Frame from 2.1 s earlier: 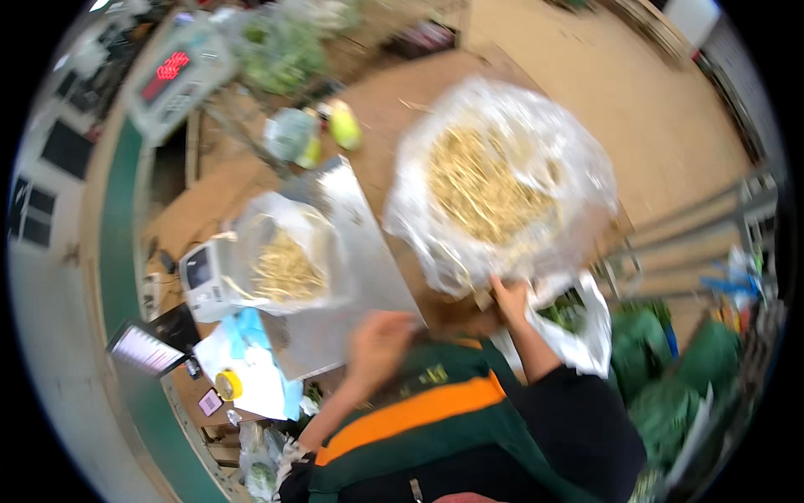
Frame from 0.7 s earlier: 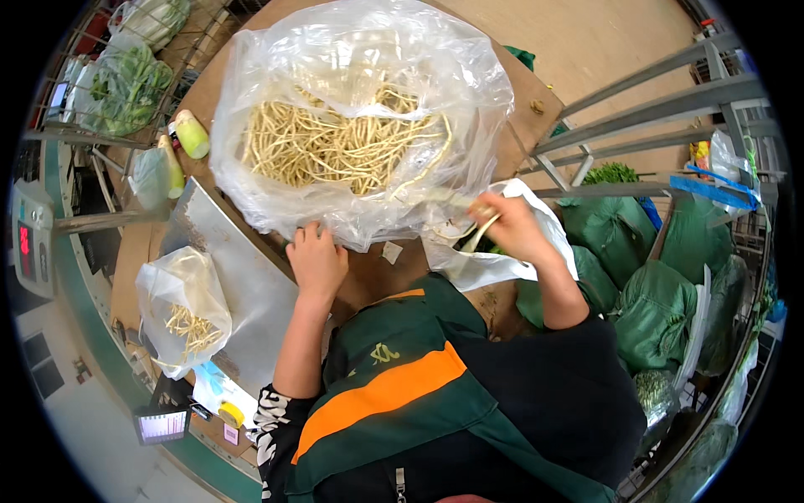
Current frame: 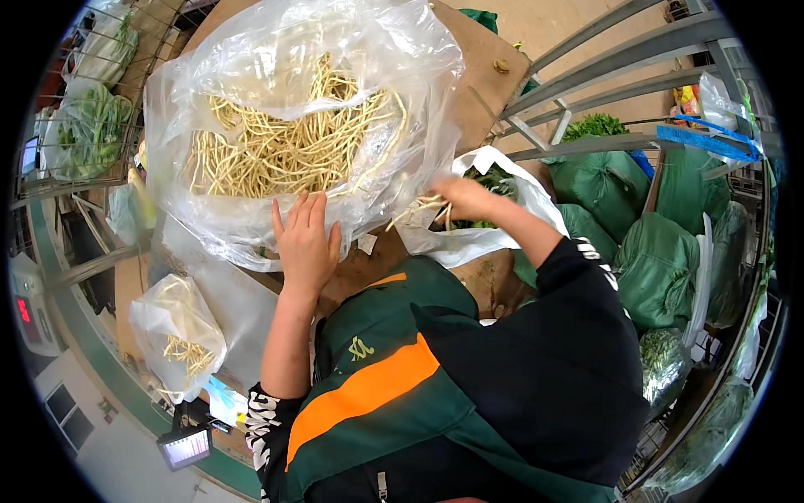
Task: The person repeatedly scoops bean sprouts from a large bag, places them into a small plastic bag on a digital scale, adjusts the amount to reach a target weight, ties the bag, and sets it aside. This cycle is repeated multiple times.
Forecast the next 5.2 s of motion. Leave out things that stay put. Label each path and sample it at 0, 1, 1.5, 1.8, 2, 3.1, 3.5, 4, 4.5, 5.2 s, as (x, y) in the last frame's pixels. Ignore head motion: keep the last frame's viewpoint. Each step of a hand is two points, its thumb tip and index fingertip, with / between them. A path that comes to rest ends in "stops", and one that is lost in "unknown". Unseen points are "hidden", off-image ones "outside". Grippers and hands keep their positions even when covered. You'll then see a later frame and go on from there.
few pale sprouts: (427, 206) (437, 203) (501, 212) (366, 193) hidden hidden hidden hidden hidden hidden
bunch of pale sprouts: hidden hidden hidden hidden hidden (307, 130) (264, 102) (188, 170) (199, 230) (158, 363)
left hand: (335, 225)/(323, 196) (336, 252)/(324, 220) (350, 248)/(350, 232) (359, 243)/(362, 231) (368, 247)/(370, 243) (281, 221)/(235, 185) (321, 133)/(198, 64) (192, 161)/(189, 145) (212, 228)/(210, 222) (161, 370)/(145, 347)
right hand: (443, 214)/(433, 195) (442, 203)/(441, 204) (491, 210)/(487, 200) (385, 171)/(383, 169) (342, 108)/(340, 102) (334, 105)/(323, 106) (273, 111)/(250, 93) (242, 152)/(233, 118) (314, 35)/(317, 64) (246, 325)/(220, 306)

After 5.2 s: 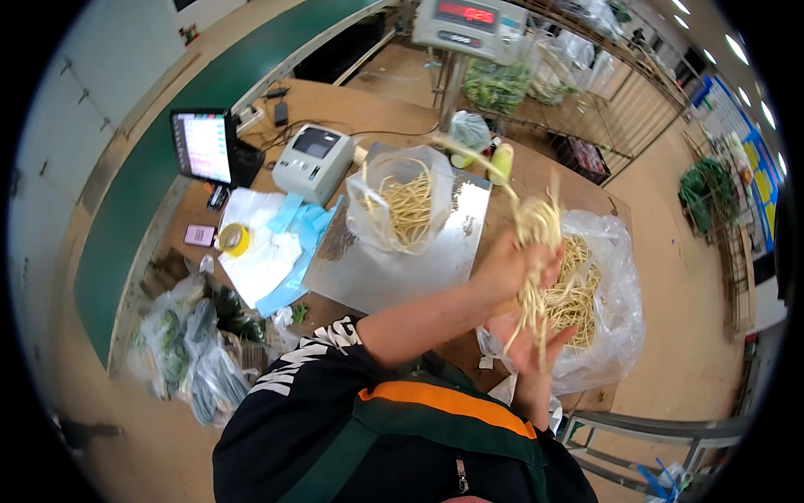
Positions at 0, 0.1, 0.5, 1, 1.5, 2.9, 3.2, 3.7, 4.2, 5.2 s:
small plastic bag: (402, 200) (402, 200) (402, 200) (391, 204) (395, 211) (403, 205) (404, 204) (410, 208) (406, 217) (363, 258)
bunch of pale sprouts: (535, 245) (529, 254) (491, 190) (395, 218) (401, 209) hidden hidden hidden hidden hidden
left hand: (545, 255)/(551, 239) (528, 269)/(527, 245) (456, 237)/(430, 195) (357, 207)/(358, 201) (361, 241)/(338, 197) (347, 208)/(349, 210) (375, 207)/(379, 191) (418, 218)/(408, 182) (417, 233)/(420, 221) (375, 285)/(379, 270)
right hand: (574, 326)/(530, 287) (576, 298)/(546, 247) (504, 163)/(504, 164) (396, 219)/(398, 209) (415, 199)/(420, 181) (389, 240)/(391, 239) (435, 189)/(450, 184) (446, 193)/(448, 198) (411, 213)/(411, 207) (385, 307)/(373, 281)

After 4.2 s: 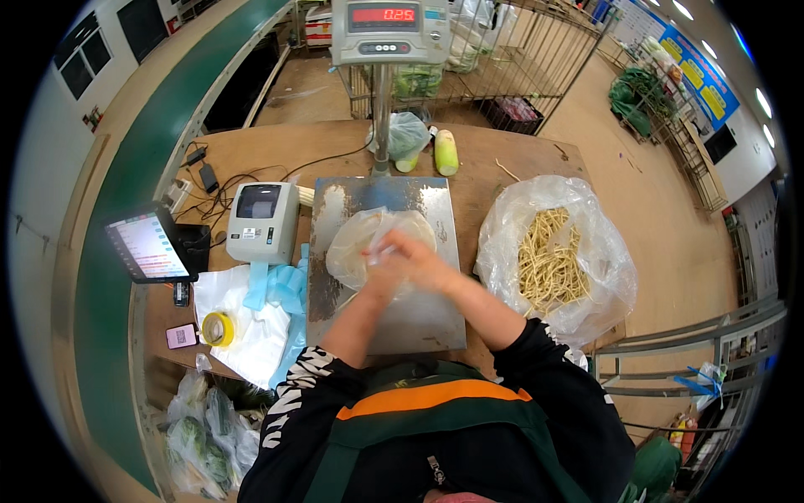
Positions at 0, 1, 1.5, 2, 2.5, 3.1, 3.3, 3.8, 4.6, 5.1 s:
small plastic bag: (381, 249) (362, 314) (376, 321) (380, 321) (387, 326) (378, 329) (379, 330) (376, 321) (257, 397) (255, 417)
left hand: (395, 258)/(393, 245) (389, 338)/(384, 321) (362, 324)/(357, 331) (370, 320)/(381, 332) (375, 295)/(375, 283) (383, 311)/(372, 319) (378, 313)/(373, 324) (333, 384)/(327, 391) (259, 413)/(243, 412) (251, 371)/(248, 372)
right hand: (391, 251)/(388, 244) (408, 355)/(387, 336) (408, 343)/(411, 343) (402, 330)/(397, 334) (413, 324)/(414, 319) (398, 312)/(398, 308) (402, 313)/(401, 308) (405, 308)/(404, 282) (328, 369)/(313, 347) (353, 365)/(340, 361)

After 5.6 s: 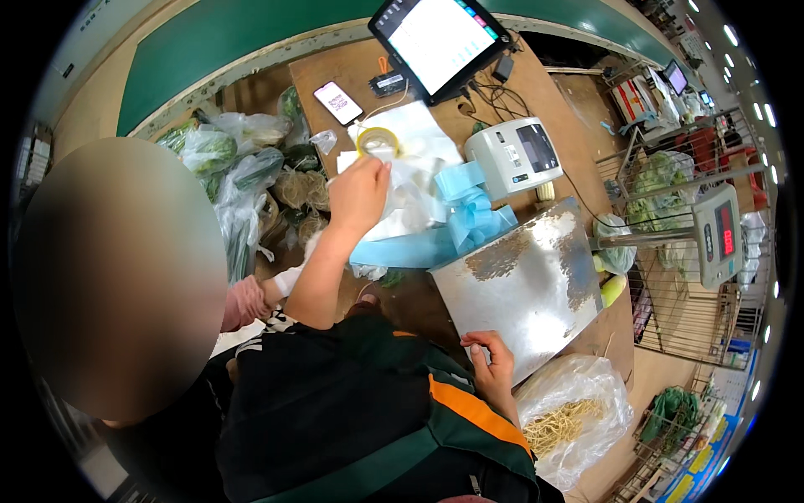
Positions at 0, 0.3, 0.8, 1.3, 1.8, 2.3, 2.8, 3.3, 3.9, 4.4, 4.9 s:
small plastic bag: (400, 189) (409, 162) (350, 196) (535, 314) (513, 362) (529, 359) (525, 348) (540, 321) stops
bunch of pale sprouts: hidden hidden hidden hidden hidden hidden hidden (528, 410) (597, 452) (596, 442) (637, 424)
left hand: (388, 168)/(379, 179) (375, 112)/(374, 133) (336, 223)/(326, 240) (483, 355)/(479, 350) (503, 347)/(502, 341) (526, 312)/(526, 311) (525, 286)/(542, 280) (568, 357)/(593, 329) (577, 465)/(616, 454) (568, 459)/(603, 424) (631, 442)/(650, 418)
right hand: (473, 345)/(471, 337) (472, 346)/(470, 340) (489, 335)/(473, 325) (596, 361)/(572, 323) (527, 369)/(535, 357) (546, 397)/(559, 398) (545, 405)/(556, 403) (518, 421)/(536, 408) (590, 454)/(602, 448) (595, 443)/(609, 430) (570, 436)/(587, 430)

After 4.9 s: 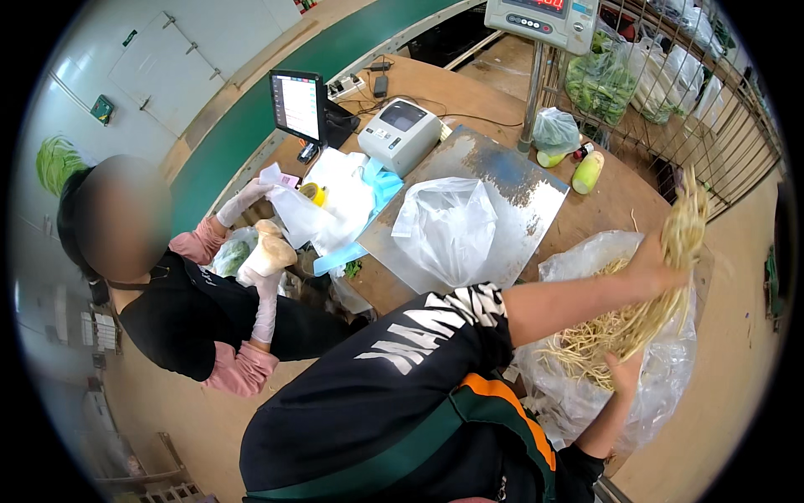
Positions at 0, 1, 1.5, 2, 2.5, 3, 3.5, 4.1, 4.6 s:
bunch of pale sprouts: (673, 258) (638, 224) (643, 226) (633, 235) (623, 272) (599, 252) (608, 223) (624, 143) (603, 262)
left hand: (685, 286)/(688, 237) (645, 206)/(645, 210) (657, 228)/(647, 205) (645, 190)/(643, 196) (621, 270)/(639, 264) (607, 220)/(604, 224) (620, 191)/(624, 197) (618, 84)/(621, 91) (609, 282)/(623, 238)
right hand: (627, 342)/(651, 323) (626, 350)/(648, 340) (614, 344)/(636, 331) (620, 355)/(623, 363) (638, 345)/(635, 347) (600, 352)/(619, 344) (593, 316)/(598, 327) (607, 359)/(613, 358) (659, 301)/(630, 263)

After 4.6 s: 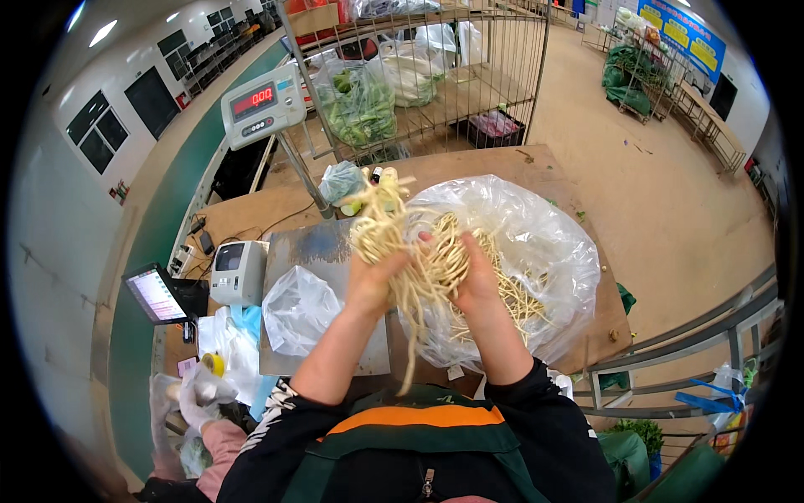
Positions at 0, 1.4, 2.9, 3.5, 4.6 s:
small plastic bag: (300, 311) (300, 311) (274, 288) (296, 301) (284, 310)
bunch of pale sprouts: (400, 245) (352, 280) (268, 274) (293, 298) (285, 303)
left hand: (408, 253)/(398, 217) (297, 313)/(268, 309) (235, 292)/(231, 283) (268, 316)/(273, 313) (248, 319)/(236, 301)
right hand: (474, 224)/(432, 225) (364, 314)/(364, 278) (315, 236)/(326, 231) (359, 324)/(354, 300) (314, 337)/(319, 314)

